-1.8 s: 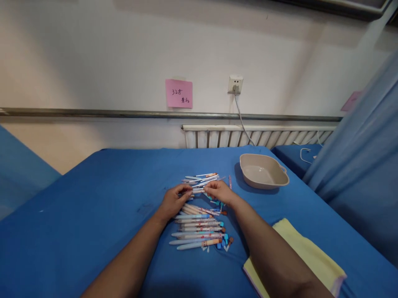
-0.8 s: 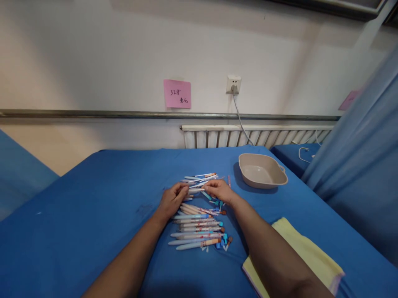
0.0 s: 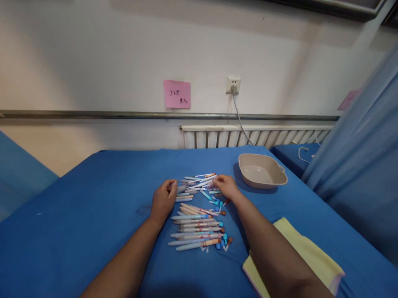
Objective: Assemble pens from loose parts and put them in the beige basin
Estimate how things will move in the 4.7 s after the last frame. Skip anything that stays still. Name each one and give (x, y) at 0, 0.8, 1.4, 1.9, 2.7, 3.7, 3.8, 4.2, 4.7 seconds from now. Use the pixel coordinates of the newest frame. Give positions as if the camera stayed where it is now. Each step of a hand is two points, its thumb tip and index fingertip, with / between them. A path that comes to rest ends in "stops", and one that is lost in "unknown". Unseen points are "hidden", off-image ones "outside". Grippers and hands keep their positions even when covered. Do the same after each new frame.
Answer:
pale peach pen: (193, 207) (193, 207) (197, 192) (195, 193) (195, 193) hidden hidden hidden hidden
peach pen: hidden hidden hidden hidden hidden (195, 210) (195, 210) (194, 208) (196, 196)
left hand: (177, 183)/(178, 183) (190, 196)/(192, 190) (191, 193)/(192, 194) (189, 190)/(191, 187) (189, 190)/(191, 187) (171, 182)/(171, 181) (167, 181)/(167, 181) (178, 185)/(178, 183) (189, 193)/(191, 189)
right hand: (213, 181)/(214, 184) (201, 210)/(198, 208) (201, 193)/(202, 194) (200, 195)/(202, 193) (201, 193)/(203, 193) (211, 185)/(211, 185) (213, 185)/(212, 185) (202, 206)/(200, 203) (202, 198)/(201, 197)

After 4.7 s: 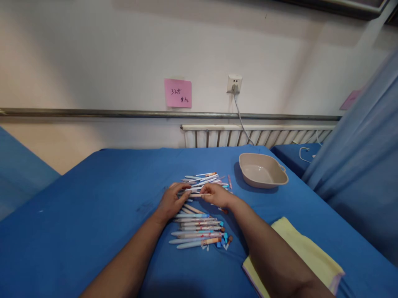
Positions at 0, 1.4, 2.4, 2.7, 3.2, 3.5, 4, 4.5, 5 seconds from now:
peach pen: (197, 195) (189, 191) hidden hidden hidden hidden hidden hidden hidden
peach pen: hidden (194, 209) (194, 209) (194, 209) (193, 207) (192, 202) (195, 192) (195, 192) (192, 193)
left hand: (189, 192)/(191, 188) (180, 183)/(181, 182) (183, 188)/(183, 184) (186, 191)/(187, 187) (162, 179)/(161, 176) (174, 182)/(173, 179) (188, 190)/(189, 189) (188, 190)/(191, 185) (184, 186)/(188, 184)
right hand: (202, 197)/(201, 196) (210, 182)/(212, 186) (201, 206)/(199, 202) (200, 209)/(197, 205) (202, 210)/(198, 207) (200, 206)/(197, 203) (200, 192)/(202, 194) (200, 193)/(202, 192) (204, 189)/(205, 189)

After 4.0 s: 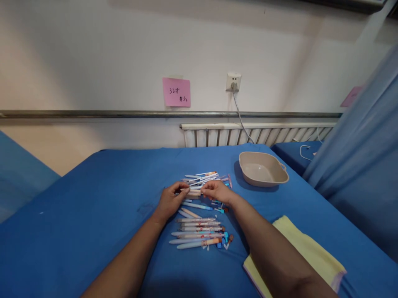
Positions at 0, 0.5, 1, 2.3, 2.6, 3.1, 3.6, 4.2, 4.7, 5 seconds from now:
light blue pen: (198, 206) (198, 206) (198, 206) (198, 206) (198, 206) (191, 205) (197, 205) (196, 203) (197, 200) (194, 198)
left hand: (189, 190)/(189, 189) (188, 189)/(191, 185) (185, 186)/(188, 183) (185, 186)/(184, 184) (190, 193)/(191, 190) (180, 194)/(182, 190) (193, 207)/(196, 202) (190, 201)/(192, 194) (188, 202)/(190, 195) (185, 199)/(187, 195)
right hand: (200, 192)/(202, 194) (201, 192)/(203, 192) (204, 188)/(205, 188) (224, 167)/(224, 170) (211, 180)/(213, 181) (203, 208)/(199, 204) (205, 201)/(206, 205) (205, 201)/(205, 201) (209, 197)/(209, 198) (216, 191)/(216, 192)

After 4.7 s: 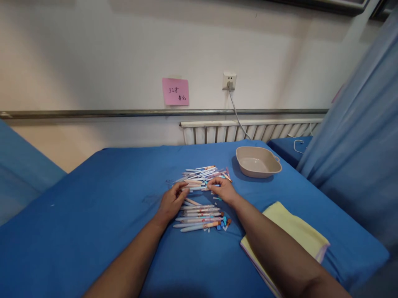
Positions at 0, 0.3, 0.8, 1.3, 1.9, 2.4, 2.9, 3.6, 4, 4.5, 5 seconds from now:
pale blue pen: hidden hidden (193, 201) (193, 201) (195, 204) (197, 194) (197, 194) (194, 194) (194, 194) (194, 194) hidden
left hand: (189, 191)/(190, 185) (185, 189)/(187, 186) (170, 180)/(171, 183) (186, 188)/(185, 184) (189, 192)/(190, 188) (189, 190)/(192, 196) (191, 192)/(190, 183) (178, 182)/(177, 186) (169, 179)/(169, 183) (175, 182)/(174, 183) (185, 190)/(184, 184)
right hand: (207, 187)/(208, 188) (213, 181)/(214, 182) (218, 177)/(218, 179) (213, 184)/(212, 181) (203, 202)/(204, 201) (208, 186)/(210, 187) (207, 185)/(209, 187) (218, 178)/(218, 180) (219, 179)/(219, 179) (208, 193)/(206, 189) (205, 207)/(202, 204)

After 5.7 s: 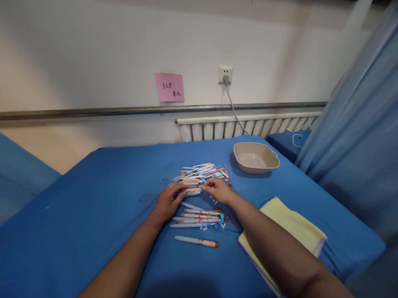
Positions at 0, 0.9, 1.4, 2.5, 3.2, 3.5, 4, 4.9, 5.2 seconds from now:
pale blue pen: (192, 207) (192, 207) (192, 207) (192, 207) (191, 204) (195, 192) stops
left hand: (186, 192)/(187, 188) (185, 190)/(186, 185) (185, 190)/(185, 189) (170, 181)/(168, 179) (181, 188)/(182, 184) (188, 194)/(188, 187) (188, 193)/(191, 192) (185, 190)/(186, 183) (186, 191)/(185, 185)
right hand: (202, 188)/(203, 190) (202, 189)/(202, 189) (203, 187)/(204, 188) (211, 183)/(212, 182) (203, 206)/(200, 203) (202, 192)/(201, 193) (201, 189)/(202, 190) (203, 187)/(204, 188) (205, 185)/(205, 186)

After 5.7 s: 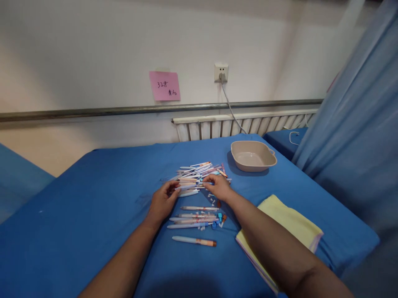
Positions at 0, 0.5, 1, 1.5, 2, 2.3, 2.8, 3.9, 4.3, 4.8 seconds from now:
white pen with red print: (199, 208) (194, 207) (193, 191) (192, 190) (192, 190) (191, 189) (191, 189) hidden hidden hidden
left hand: (181, 189)/(179, 183) (182, 192)/(182, 186) (186, 195)/(187, 191) (184, 192)/(185, 189) (184, 192)/(183, 183) (178, 187)/(180, 187) (180, 189)/(183, 186) (169, 183)/(169, 183) (176, 186)/(177, 186) (185, 195)/(183, 191)
right hand: (203, 184)/(203, 184) (201, 208)/(198, 207) (199, 191)/(199, 191) (199, 190)/(199, 190) (200, 188)/(200, 189) (201, 186)/(202, 188) (201, 186)/(201, 188) (209, 179)/(211, 181) (223, 168)/(223, 173) (200, 208)/(199, 204)

